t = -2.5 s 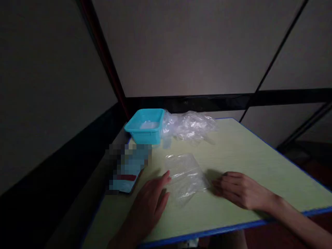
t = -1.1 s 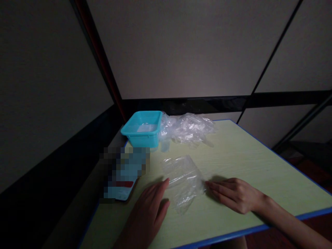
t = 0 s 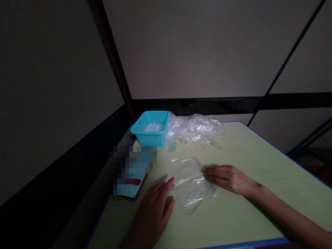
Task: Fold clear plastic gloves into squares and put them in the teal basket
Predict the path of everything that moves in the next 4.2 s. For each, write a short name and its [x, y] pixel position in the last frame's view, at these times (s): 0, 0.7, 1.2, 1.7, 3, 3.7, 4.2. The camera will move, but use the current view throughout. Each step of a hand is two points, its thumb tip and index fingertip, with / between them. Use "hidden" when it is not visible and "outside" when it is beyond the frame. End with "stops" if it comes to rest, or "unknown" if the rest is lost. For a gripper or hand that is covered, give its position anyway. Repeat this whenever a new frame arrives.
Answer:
clear plastic glove: [191, 183] [190, 182] [190, 183] [190, 182] [187, 177] [184, 171] [184, 170]
left hand: [170, 200]/[176, 179] [170, 201]/[175, 180] [170, 201]/[174, 178] [169, 199]/[172, 177] [165, 190]/[166, 173] [170, 181]/[161, 165] [168, 180]/[161, 160]
right hand: [212, 182]/[204, 178] [213, 181]/[202, 178] [213, 180]/[203, 177] [213, 181]/[204, 178] [208, 175]/[206, 179] [198, 162]/[196, 159] [198, 158]/[197, 156]

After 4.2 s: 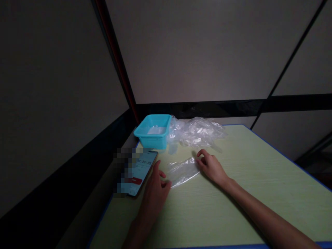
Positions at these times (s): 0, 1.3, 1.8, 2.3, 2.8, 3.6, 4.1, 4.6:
right hand: [198, 161]/[196, 158] [198, 158]/[192, 156] [196, 160]/[190, 158] [197, 166]/[190, 161] [197, 170]/[190, 164] stops

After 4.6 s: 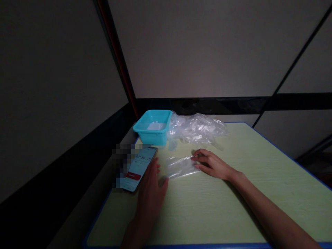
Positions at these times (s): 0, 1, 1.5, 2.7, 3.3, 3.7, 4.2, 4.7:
clear plastic glove: [183, 167] [178, 177] [177, 175] [178, 174] [179, 174] [179, 174] [180, 175] [185, 176]
left hand: [165, 178]/[159, 159] [173, 188]/[175, 169] [186, 219]/[191, 184] unknown
right hand: [196, 167]/[190, 161] [204, 186]/[198, 187] [206, 199]/[195, 187] [205, 202]/[193, 187] [206, 201]/[195, 188] [205, 201]/[195, 189] [209, 186]/[200, 179] [209, 181]/[202, 176]

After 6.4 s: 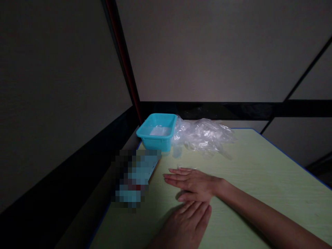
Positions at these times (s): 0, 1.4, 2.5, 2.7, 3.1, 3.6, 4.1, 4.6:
left hand: [207, 230]/[212, 209] [208, 244]/[214, 209] outside/[215, 210] outside/[217, 211] outside/[217, 211] unknown
right hand: [180, 204]/[165, 180] [175, 170]/[168, 158] [182, 200]/[176, 163] unknown

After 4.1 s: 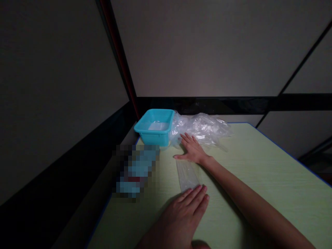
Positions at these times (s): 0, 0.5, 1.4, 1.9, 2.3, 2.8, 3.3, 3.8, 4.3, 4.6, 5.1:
clear plastic glove: [188, 176] [188, 177] [189, 177] [190, 176] [192, 182] [191, 180] [192, 180] [191, 180] [200, 186] [197, 187] [198, 193]
left hand: outside/[212, 198] outside/[211, 197] outside/[214, 201] [203, 243]/[209, 196] [184, 204]/[192, 191] [185, 206]/[192, 194] [187, 203]/[192, 195] [185, 197]/[192, 196] [186, 200]/[188, 193] [187, 202]/[178, 174] [186, 189]/[185, 178]
right hand: [174, 160]/[177, 139] [185, 159]/[180, 154] [190, 190]/[178, 181] [196, 180]/[187, 175] [205, 202]/[206, 203] [204, 199]/[213, 202] [211, 197]/[210, 201] [204, 198]/[198, 198] [206, 173]/[208, 179] [199, 165]/[203, 169] [198, 169]/[201, 173]

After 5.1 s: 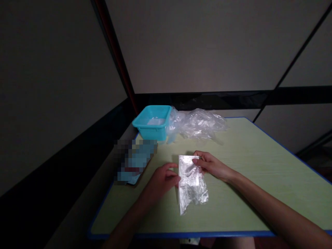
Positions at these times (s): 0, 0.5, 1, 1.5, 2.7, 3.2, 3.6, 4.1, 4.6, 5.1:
clear plastic glove: [191, 181] [194, 167] [191, 160] [189, 158] [190, 156] [192, 156] [195, 163] [196, 166] stops
left hand: [180, 178]/[180, 169] [186, 163]/[183, 165] [186, 158]/[183, 160] [185, 157]/[184, 159] [185, 155]/[183, 156] [186, 155]/[187, 155] [184, 154]/[185, 152] [187, 157]/[185, 162] stops
right hand: [191, 160]/[195, 164] [194, 156]/[195, 157] [196, 153]/[195, 157] [196, 150]/[194, 157] [195, 155]/[192, 153] [196, 154]/[194, 153] [196, 157]/[194, 156] [196, 156]/[191, 148] [195, 152]/[192, 154] [195, 161]/[195, 159]

